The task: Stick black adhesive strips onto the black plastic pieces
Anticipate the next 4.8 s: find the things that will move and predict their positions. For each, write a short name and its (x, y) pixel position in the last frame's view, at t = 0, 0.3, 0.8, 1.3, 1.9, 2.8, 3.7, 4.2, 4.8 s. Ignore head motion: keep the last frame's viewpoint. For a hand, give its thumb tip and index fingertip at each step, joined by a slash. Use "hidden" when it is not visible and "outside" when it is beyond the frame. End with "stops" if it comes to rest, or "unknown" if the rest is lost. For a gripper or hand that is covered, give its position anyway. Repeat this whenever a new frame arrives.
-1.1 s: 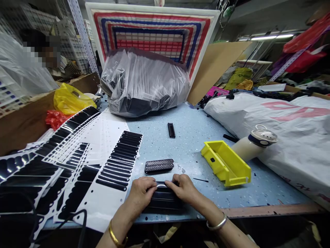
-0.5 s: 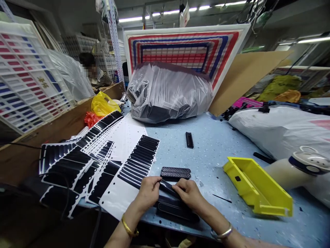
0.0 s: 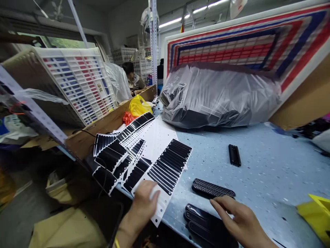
white backing sheet of black strips: (166, 176) (165, 177) (164, 181) (160, 191) (166, 175) (163, 165) stops
oblong black plastic piece: (212, 192) (212, 192) (212, 192) (212, 192) (212, 192) (212, 192) (211, 196) (211, 204) (208, 204)
black adhesive strip: hidden hidden hidden (159, 199) (185, 180) (218, 200) (231, 194) (212, 201) (209, 201)
left hand: (155, 191)/(159, 187) (138, 193)/(135, 193) (143, 195)/(147, 203) (149, 197)/(149, 199) (152, 175)/(152, 177) (218, 188)/(210, 190) (194, 193)/(196, 188) (194, 198)/(197, 191) (195, 197)/(196, 192)
right hand: (210, 201)/(209, 208) (164, 228)/(159, 215) (160, 223)/(147, 215) (162, 211)/(156, 206) (189, 175)/(192, 185) outside/(258, 232) (243, 206)/(235, 205) (235, 214)/(226, 213) (228, 211)/(223, 215)

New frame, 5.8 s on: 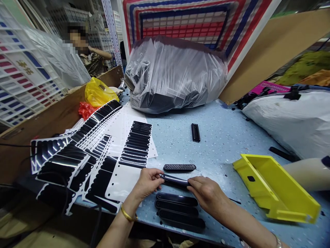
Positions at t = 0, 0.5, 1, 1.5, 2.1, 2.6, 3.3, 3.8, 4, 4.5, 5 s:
oblong black plastic piece: (175, 182) (175, 183) (175, 182) (175, 183) (175, 183) (175, 184) (177, 184) (179, 185) (178, 185) (178, 185) (183, 186)
black adhesive strip: (175, 180) (175, 181) (175, 181) (176, 182) (175, 182) (176, 183) (177, 183) (179, 183) (179, 184) (178, 184) (183, 185)
left hand: (164, 180)/(165, 175) (164, 181)/(165, 175) (164, 180)/(166, 175) (166, 179)/(166, 176) (167, 173)/(165, 177) (168, 174)/(166, 178) (169, 175)/(165, 179) (169, 175)/(165, 179) (169, 175)/(165, 179) (168, 174)/(165, 179) (182, 180)/(169, 178)
right hand: (190, 184)/(187, 187) (190, 185)/(187, 189) (190, 185)/(187, 189) (189, 186)/(188, 191) (190, 186)/(188, 192) (189, 187)/(188, 192) (191, 188)/(186, 188) (216, 186)/(209, 187) (194, 184)/(194, 189) (192, 180)/(195, 194) (193, 180)/(196, 193)

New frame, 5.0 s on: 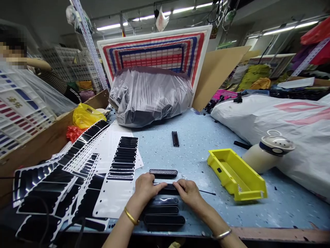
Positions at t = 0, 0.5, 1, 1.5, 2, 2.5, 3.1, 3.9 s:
white backing sheet of black strips: (121, 174) (121, 174) (121, 174) (121, 174) (121, 175) (107, 205) (118, 212) (113, 202)
left hand: (165, 183)/(155, 185) (149, 177)/(149, 189) (146, 180)/(148, 188) (115, 188)/(114, 180) (106, 181)/(108, 177) (89, 232)/(88, 235) (87, 245)/(97, 230) (100, 213)/(105, 216)
right hand: (174, 182)/(178, 193) (170, 180)/(175, 190) (173, 180)/(177, 191) (174, 178)/(175, 179) (121, 190)/(126, 183) outside/(111, 231) outside/(122, 244) (99, 216)/(112, 217)

